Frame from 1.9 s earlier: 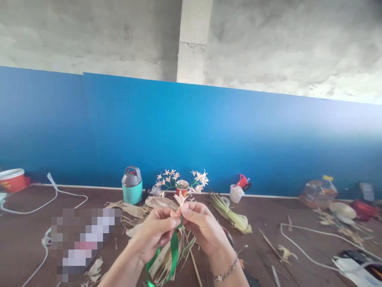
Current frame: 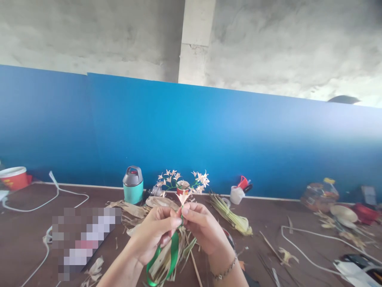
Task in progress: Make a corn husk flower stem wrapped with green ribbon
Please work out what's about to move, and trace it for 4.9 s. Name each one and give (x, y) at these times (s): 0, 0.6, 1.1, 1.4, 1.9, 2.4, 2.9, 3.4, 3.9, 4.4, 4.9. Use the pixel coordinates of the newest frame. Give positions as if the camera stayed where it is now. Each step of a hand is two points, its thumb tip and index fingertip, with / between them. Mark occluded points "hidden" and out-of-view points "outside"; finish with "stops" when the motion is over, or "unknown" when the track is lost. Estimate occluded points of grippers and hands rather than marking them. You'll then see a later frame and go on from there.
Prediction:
corn husk flower on a wire stem: (183, 199) (183, 202) (183, 201) (184, 202) (183, 197) (182, 197) (181, 198) (183, 200) (167, 184) (155, 181) (154, 180)
green satin ribbon: (174, 250) (171, 253) (173, 252) (173, 252) (174, 248) (173, 249) (173, 249) (170, 250) (164, 235) (156, 231) (154, 232)
left hand: (184, 219)/(174, 229) (184, 224)/(175, 232) (184, 224)/(177, 232) (181, 225)/(178, 233) (182, 219)/(174, 226) (183, 216)/(178, 226) (185, 217)/(178, 227) (182, 220)/(178, 230) (170, 202)/(164, 213) (157, 197)/(153, 206) (156, 195)/(153, 204)
right hand: (183, 210)/(181, 219) (181, 212)/(185, 221) (180, 211)/(186, 220) (179, 211)/(184, 219) (183, 207)/(181, 215) (180, 206)/(182, 214) (178, 209)/(181, 216) (177, 209)/(181, 215) (196, 193)/(191, 198) (186, 211)/(182, 218) (176, 213)/(175, 211)

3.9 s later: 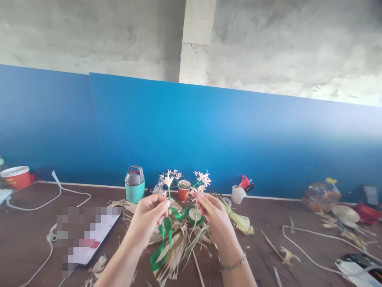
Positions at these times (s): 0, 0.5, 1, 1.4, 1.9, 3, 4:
corn husk flower on a wire stem: (169, 183) (157, 180) (156, 179) (156, 179) (159, 180) (176, 189) (181, 193)
green satin ribbon: (167, 234) (158, 230) (157, 230) (157, 229) (159, 230) (169, 236) (173, 242)
left hand: (172, 201)/(167, 212) (160, 196)/(156, 206) (158, 195)/(156, 203) (158, 195)/(155, 204) (162, 196)/(159, 206) (180, 206)/(175, 214) (183, 212)/(181, 220)
right hand: (198, 193)/(193, 197) (187, 210)/(184, 217) (178, 212)/(177, 210) (178, 210)/(177, 210) (188, 207)/(182, 206) (188, 196)/(191, 178) (184, 206)/(185, 213)

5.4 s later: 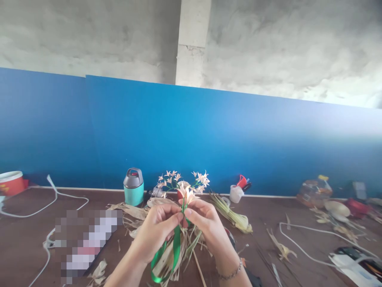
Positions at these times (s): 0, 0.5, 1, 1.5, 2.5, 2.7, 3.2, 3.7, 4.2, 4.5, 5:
corn husk flower on a wire stem: (183, 194) (183, 189) (186, 194) (191, 195) (187, 197) (188, 197) (185, 197) (189, 196) (183, 191) (187, 194) (191, 196)
corn husk flower on a wire stem: (190, 198) (194, 204) (194, 205) (196, 202) (190, 203) (191, 204) (186, 201) (194, 202) (195, 198) (195, 202) (194, 202)
green satin ribbon: (177, 243) (178, 242) (178, 244) (179, 245) (178, 214) (178, 215) (179, 244) (185, 222) (176, 248) (178, 248) (179, 247)
left hand: (188, 212)/(187, 222) (187, 207)/(185, 218) (190, 212)/(187, 222) (190, 211)/(186, 223) (181, 215)/(184, 225) (186, 220)/(188, 227) (188, 219)/(180, 228) (188, 214)/(188, 223) (188, 213)/(185, 224) (190, 217)/(184, 225) (192, 218)/(186, 227)
right hand: (184, 208)/(185, 211) (185, 206)/(188, 211) (185, 214)/(183, 213) (186, 212)/(185, 218) (186, 212)/(193, 223) (186, 213)/(193, 225) (185, 217)/(187, 218) (188, 209)/(190, 217) (187, 208)/(188, 211) (188, 215)/(189, 216) (188, 218)/(192, 217)

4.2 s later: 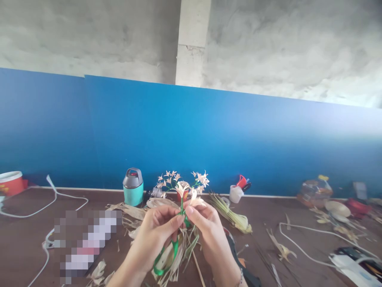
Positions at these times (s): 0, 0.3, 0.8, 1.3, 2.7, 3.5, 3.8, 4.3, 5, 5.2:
corn husk flower on a wire stem: (181, 191) (186, 194) (190, 196) (191, 202) (183, 195) (182, 197) (183, 196) (183, 198) (184, 200) (186, 200)
corn husk flower on a wire stem: (193, 199) (194, 202) (193, 202) (193, 206) (188, 198) (184, 199) (186, 198) (187, 199) (186, 202) (189, 202)
green satin ribbon: (175, 249) (176, 248) (178, 247) (182, 214) (183, 243) (172, 251) (176, 212) (176, 212) (182, 245) (182, 247)
left hand: (187, 213)/(183, 224) (189, 218)/(183, 225) (191, 218)/(184, 227) (187, 224)/(188, 237) (184, 219)/(175, 223) (184, 216)/(184, 227) (182, 218)/(186, 226) (180, 217)/(182, 231) (184, 224)/(179, 234) (186, 226)/(180, 236)
right hand: (186, 208)/(187, 211) (187, 215)/(188, 216) (187, 218)/(191, 217) (186, 222)/(191, 227) (185, 211)/(182, 215) (182, 210)/(185, 221) (184, 211)/(183, 220) (183, 213)/(181, 223) (187, 214)/(187, 224) (187, 216)/(188, 224)

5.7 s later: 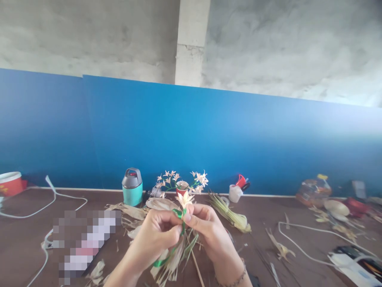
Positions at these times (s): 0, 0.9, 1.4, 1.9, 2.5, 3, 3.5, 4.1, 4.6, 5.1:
corn husk flower on a wire stem: (185, 201) (175, 193) (174, 191) (182, 196) (178, 198) (181, 199) (180, 198) (185, 203) (179, 203) (183, 201)
corn husk flower on a wire stem: (187, 203) (180, 196) (180, 194) (185, 198) (181, 200) (183, 200) (183, 200) (187, 205) (180, 204) (184, 203)
green satin ribbon: (181, 218) (163, 253) (177, 238) (180, 244) (178, 212) (177, 247) (180, 246) (183, 249) (171, 250) (180, 249)
left hand: (183, 228)/(184, 240) (181, 216)/(180, 229) (178, 213)/(171, 222) (183, 220)/(177, 225) (182, 219)/(177, 231) (187, 224)/(183, 231) (185, 225)/(175, 233) (188, 232)/(182, 236) (180, 226)/(174, 235) (186, 227)/(180, 234)
right hand: (185, 214)/(187, 224) (178, 205)/(177, 211) (182, 202)/(181, 213) (182, 215)/(182, 219) (179, 212)/(183, 216) (181, 216)/(186, 217) (183, 216)/(179, 223) (187, 223)/(186, 230) (179, 218)/(181, 225) (179, 218)/(185, 220)

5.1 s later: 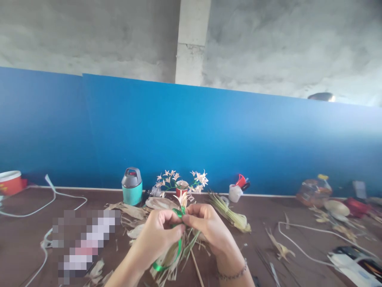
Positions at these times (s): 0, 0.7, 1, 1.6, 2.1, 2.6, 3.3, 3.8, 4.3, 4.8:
right hand: (178, 217)/(184, 220) (180, 215)/(183, 218) (185, 212)/(183, 222) (187, 218)/(184, 226) (180, 216)/(185, 224) (183, 217)/(185, 220) (184, 217)/(184, 224) (179, 221)/(184, 227) (184, 216)/(183, 219) (184, 214)/(185, 222)

